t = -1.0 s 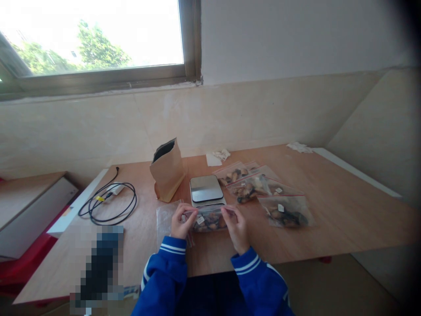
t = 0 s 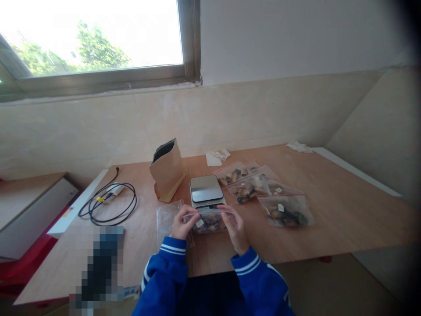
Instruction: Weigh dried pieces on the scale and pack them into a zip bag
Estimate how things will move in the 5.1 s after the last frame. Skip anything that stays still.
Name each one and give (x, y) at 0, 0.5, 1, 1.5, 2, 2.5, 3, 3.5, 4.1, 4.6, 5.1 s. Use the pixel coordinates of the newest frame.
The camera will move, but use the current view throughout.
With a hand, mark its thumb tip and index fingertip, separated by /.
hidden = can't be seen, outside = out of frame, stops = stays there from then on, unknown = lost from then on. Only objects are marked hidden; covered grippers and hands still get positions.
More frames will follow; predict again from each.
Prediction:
left hand: (199, 214)/(198, 214) (200, 214)/(198, 215) (199, 214)/(198, 215) (201, 216)/(200, 216) (202, 217)/(198, 221) (202, 218)/(200, 221) (205, 221)/(204, 219) (207, 221)/(204, 222) (206, 220)/(204, 220) (208, 223)/(205, 223) (207, 219)/(207, 219)
right hand: (224, 213)/(219, 208) (219, 214)/(217, 213) (219, 214)/(216, 213) (218, 215)/(215, 208) (214, 218)/(210, 217) (214, 218)/(211, 219) (213, 219)/(209, 217) (212, 220)/(209, 220) (210, 220)/(208, 217) (213, 218)/(210, 220) (213, 217)/(211, 217)

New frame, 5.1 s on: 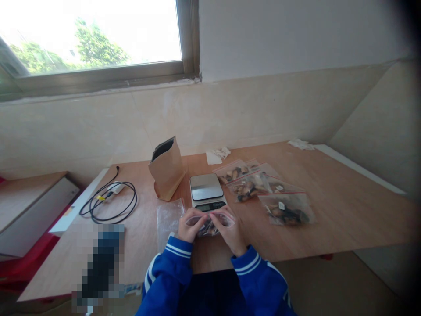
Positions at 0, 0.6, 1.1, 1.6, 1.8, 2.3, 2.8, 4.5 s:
clear zip bag of dried pieces: (209, 226) (209, 224) (209, 224) (210, 225) (221, 223) (257, 198) (252, 200) (252, 201)
brown paper pouch with red label: (167, 169) (167, 169) (167, 169) (167, 169) (167, 169) (167, 169) (167, 170) (196, 206)
left hand: (206, 217)/(206, 217) (204, 216)/(204, 215) (192, 208)/(205, 219) (183, 205)/(204, 215) (182, 210)/(199, 207) (165, 196)/(150, 186) (170, 194)/(161, 186) (166, 197)/(159, 194)
right hand: (213, 215)/(211, 216) (218, 212)/(212, 214) (225, 209)/(214, 216) (234, 207)/(216, 217) (244, 202)/(229, 210) (267, 180)/(269, 179) (250, 196)/(251, 185) (200, 200)/(192, 196)

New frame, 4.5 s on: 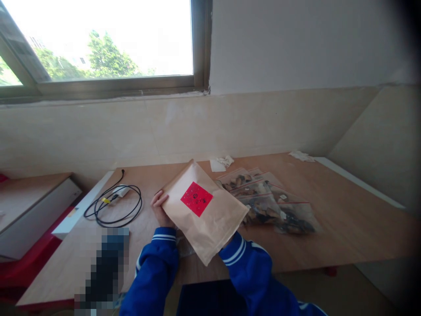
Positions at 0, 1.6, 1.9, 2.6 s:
brown paper pouch with red label: (203, 211) hidden (176, 185) (176, 185)
handful of brown dried pieces: hidden hidden (222, 184) (212, 192)
right hand: (207, 206)/(198, 201) (207, 200)/(190, 197) (215, 188)/(213, 177) (213, 189)/(209, 181)

